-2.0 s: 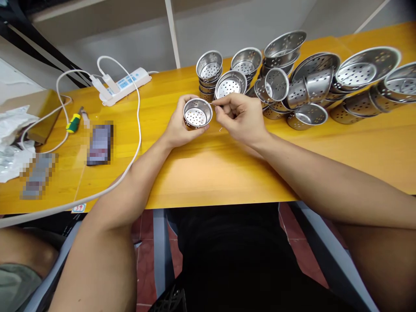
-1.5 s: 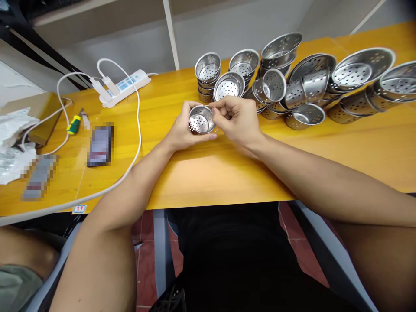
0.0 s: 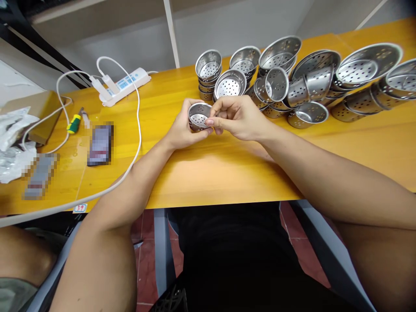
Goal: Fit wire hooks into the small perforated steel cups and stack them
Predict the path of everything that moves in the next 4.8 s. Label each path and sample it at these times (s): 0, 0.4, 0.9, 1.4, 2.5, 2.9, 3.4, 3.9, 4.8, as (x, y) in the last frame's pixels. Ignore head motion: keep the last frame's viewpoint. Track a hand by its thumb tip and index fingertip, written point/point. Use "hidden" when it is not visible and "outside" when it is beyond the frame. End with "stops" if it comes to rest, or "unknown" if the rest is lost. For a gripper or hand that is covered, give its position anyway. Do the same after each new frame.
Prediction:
small perforated steel cup: (200, 117) (200, 118) (200, 117) (194, 108) (193, 110) (188, 106) (185, 82) stops
small perforated steel cup: (230, 85) (230, 85) (230, 85) (230, 85) (230, 85) (230, 85) (230, 86) (228, 89) (199, 105)
left hand: (209, 136)/(204, 106) (210, 138)/(205, 105) (209, 137)/(202, 105) (202, 126)/(192, 92) (199, 123)/(187, 98) (191, 118)/(179, 99) (186, 113)/(183, 106) (186, 116)/(183, 104) (212, 125)/(198, 91)
right hand: (207, 130)/(211, 123) (206, 133)/(211, 125) (204, 132)/(207, 124) (203, 126)/(198, 106) (206, 131)/(203, 131) (206, 132)/(205, 134) (221, 109)/(219, 98) (223, 108)/(216, 106) (209, 123)/(200, 118)

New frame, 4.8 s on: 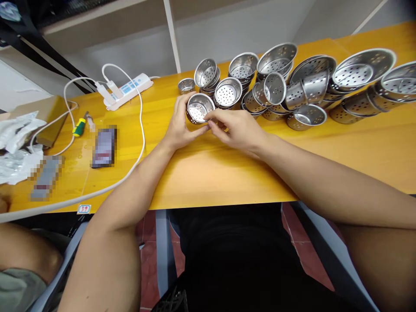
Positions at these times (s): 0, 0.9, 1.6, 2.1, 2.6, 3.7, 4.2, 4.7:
small perforated steel cup: (200, 109) (202, 124) (159, 107) (156, 110) stops
small perforated steel cup: (228, 93) (228, 93) (228, 93) (226, 92) (197, 110) (200, 115) (148, 96) (151, 101)
thin curved wire hook: hidden (211, 123) (211, 144) stops
thin curved wire hook: hidden hidden hidden hidden hidden (209, 118) (213, 131) (217, 142)
left hand: (212, 128)/(199, 95) (208, 141)/(210, 113) (167, 115)/(151, 97) (193, 118)/(183, 93) (210, 129)/(198, 95) (212, 129)/(204, 103) (159, 102)/(139, 90) (162, 109)/(138, 93)
right hand: (210, 126)/(201, 121) (207, 136)/(209, 132) (210, 152)/(207, 145) (218, 108)/(217, 108) (206, 126)/(197, 124) (202, 130)/(206, 127) (209, 148)/(209, 145) (216, 123)/(212, 113)

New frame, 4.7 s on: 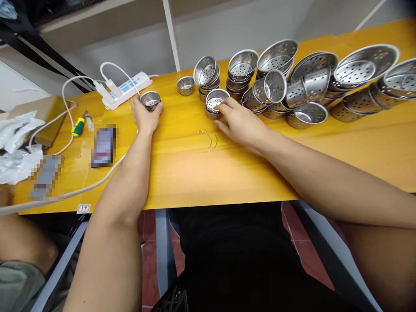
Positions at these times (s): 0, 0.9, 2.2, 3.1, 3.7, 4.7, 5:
small perforated steel cup: (217, 101) (201, 111) (146, 92) (150, 98) stops
small perforated steel cup: (214, 114) (214, 114) (214, 114) (203, 113) (202, 118) (143, 83) (143, 89)
left hand: (161, 108)/(137, 92) (205, 126)/(203, 97) (157, 97)/(135, 83) (209, 133)/(203, 103) (206, 132)/(207, 107) (154, 92)/(143, 76) (152, 93)/(135, 85)
right hand: (216, 122)/(211, 112) (203, 123)/(200, 118) (206, 149)/(207, 143) (206, 125)/(201, 127) (204, 130)/(203, 122) (206, 148)/(209, 141) (207, 147)/(209, 141)

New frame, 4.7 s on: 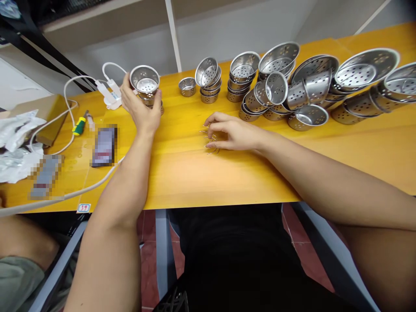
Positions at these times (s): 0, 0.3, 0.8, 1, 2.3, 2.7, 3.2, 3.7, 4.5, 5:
small perforated steel cup: (207, 72) (207, 72) (207, 72) (207, 72) (199, 112) (202, 117) (197, 113) (196, 112) (204, 105) (201, 105)
small perforated steel cup: hidden hidden hidden hidden (190, 119) (192, 121) (186, 118) (185, 118) (192, 115) (199, 123)
left hand: (156, 92)/(145, 76) (154, 93)/(137, 85) (160, 97)/(129, 80) (180, 104)/(160, 77) (208, 133)/(203, 99) (208, 137)/(207, 103) (203, 134)/(201, 100) (201, 131)/(197, 103) (199, 139)/(190, 103) (203, 146)/(199, 114)
right hand: (208, 149)/(210, 142) (208, 148)/(210, 142) (206, 131)/(202, 114) (204, 109)/(200, 90) (206, 132)/(204, 128) (208, 131)/(209, 127) (210, 129)/(213, 125) (208, 135)/(201, 126) (211, 115)/(203, 109) (203, 132)/(200, 129)

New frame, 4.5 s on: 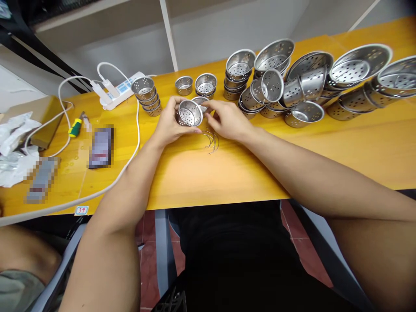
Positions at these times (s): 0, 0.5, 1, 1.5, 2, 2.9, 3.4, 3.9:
small perforated steel cup: (201, 104) (184, 115) stops
small perforated steel cup: (189, 114) (196, 121) (196, 122) (178, 103) (183, 104) (180, 103) (176, 101) (176, 101)
small perforated steel cup: (205, 84) (205, 84) (205, 84) (205, 84) (205, 84) (207, 84) (208, 99) (200, 101)
small perforated steel cup: (207, 97) (207, 97) (207, 97) (207, 97) (207, 97) (207, 97) (203, 111) hidden
left hand: (197, 138)/(187, 103) (201, 145)/(196, 113) (202, 146)/(195, 115) (192, 124)/(177, 94) (190, 116)/(176, 95) (196, 120)/(188, 97) (194, 120)/(185, 98) (202, 126)/(196, 89)
right hand: (209, 114)/(200, 108) (200, 131)/(197, 128) (202, 136)/(200, 130) (212, 147)/(210, 137) (199, 132)/(192, 111) (202, 124)/(199, 106) (210, 118)/(205, 108) (203, 118)/(199, 118)

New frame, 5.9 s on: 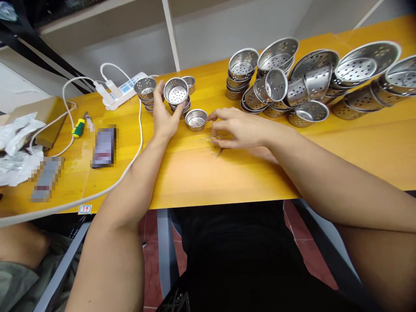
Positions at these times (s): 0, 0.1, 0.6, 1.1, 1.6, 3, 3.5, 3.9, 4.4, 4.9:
small perforated steel cup: (176, 92) (176, 94) (176, 97) (179, 97) (179, 97) hidden hidden (181, 100) stops
small perforated steel cup: (196, 120) (196, 120) (196, 120) (201, 114) (203, 110) (171, 87) (175, 90) stops
left hand: (183, 104)/(164, 80) (183, 104)/(164, 81) (186, 107)/(168, 88) (199, 116)/(179, 79) (208, 132)/(204, 95) (181, 101)/(162, 81) (187, 101)/(171, 87) (188, 108)/(172, 90) (189, 113)/(169, 92) (196, 122)/(192, 127)
right hand: (214, 143)/(214, 141) (215, 144)/(215, 142) (205, 138)/(195, 126) (208, 121)/(203, 122) (205, 129)/(199, 122) (210, 144)/(212, 140) (208, 144)/(205, 136) (191, 122)/(180, 91) (179, 105)/(171, 102) (187, 90)/(183, 88)

